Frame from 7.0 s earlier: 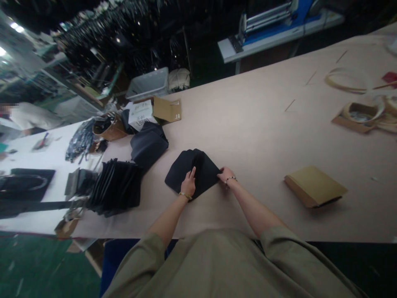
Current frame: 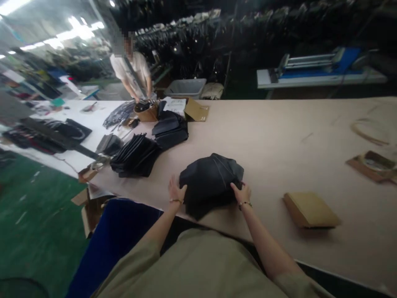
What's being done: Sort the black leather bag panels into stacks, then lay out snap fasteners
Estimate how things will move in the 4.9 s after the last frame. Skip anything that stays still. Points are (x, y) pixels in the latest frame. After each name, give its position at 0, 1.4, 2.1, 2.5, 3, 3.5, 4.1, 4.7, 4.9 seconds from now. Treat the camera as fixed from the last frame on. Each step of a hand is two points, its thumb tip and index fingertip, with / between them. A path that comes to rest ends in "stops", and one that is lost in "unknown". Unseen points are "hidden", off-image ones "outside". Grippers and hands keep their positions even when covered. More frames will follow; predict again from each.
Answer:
right hand: (232, 184)/(240, 183) (233, 186)/(234, 181) (233, 184)/(233, 180) (232, 182)/(232, 177) (234, 191)/(232, 187) (232, 183)/(232, 182) (232, 182)/(232, 182) (231, 183)/(231, 183) (232, 191)/(232, 187)

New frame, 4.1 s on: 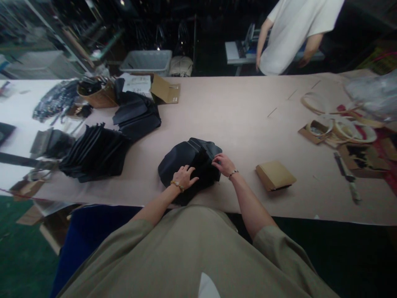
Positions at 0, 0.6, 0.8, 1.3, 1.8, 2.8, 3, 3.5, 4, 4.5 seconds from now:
left hand: (197, 176)/(194, 170) (196, 177)/(196, 169) (191, 172)/(193, 167) (195, 176)/(196, 170) (190, 175)/(197, 170) (198, 178)/(196, 171) (197, 179)/(196, 171) (187, 171)/(192, 162) (196, 178)/(193, 171) (191, 178)/(195, 172)
right hand: (213, 163)/(213, 163) (212, 164)/(212, 164) (214, 172)/(213, 167) (212, 162)/(213, 162) (217, 167)/(216, 167) (214, 159)/(214, 159) (214, 159)/(214, 159) (213, 160)/(215, 159) (208, 160)/(212, 165) (208, 170)/(213, 171)

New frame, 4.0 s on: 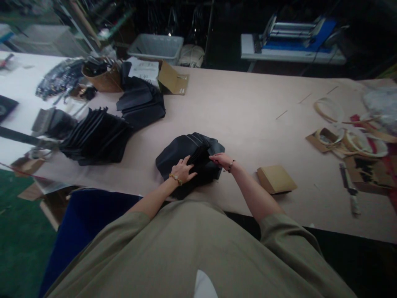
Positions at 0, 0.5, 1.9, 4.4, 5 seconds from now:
thick bunch of black leather panels: (186, 155) (188, 154) (188, 153) (201, 147) (156, 98)
loose stack of black leather panels: (195, 182) (195, 182) (195, 182) (195, 182) (196, 162)
left hand: (196, 174)/(194, 167) (191, 173)/(196, 168) (197, 174)/(197, 156) (201, 160)/(205, 148) (173, 127)/(178, 118)
right hand: (210, 157)/(213, 163) (209, 167)/(214, 169) unknown

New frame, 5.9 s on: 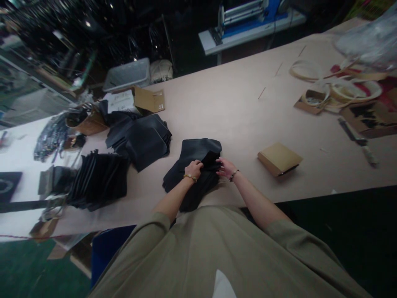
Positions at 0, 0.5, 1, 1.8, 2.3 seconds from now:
left hand: (200, 167)/(203, 168) (194, 164)/(195, 155) (196, 172)/(199, 166) (206, 179)/(205, 172) (202, 179)/(207, 171)
right hand: (219, 158)/(217, 161) (216, 164)/(215, 164) (214, 167)/(215, 169) (214, 168)/(216, 168) (214, 170)/(216, 170)

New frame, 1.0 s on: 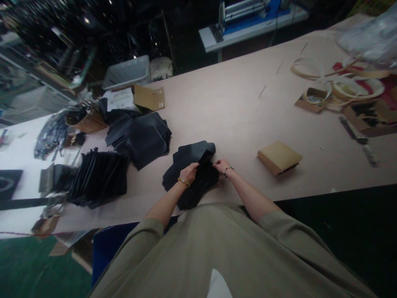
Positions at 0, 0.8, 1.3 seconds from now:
left hand: (195, 170)/(199, 164) (205, 177)/(204, 170) (201, 177)/(206, 169)

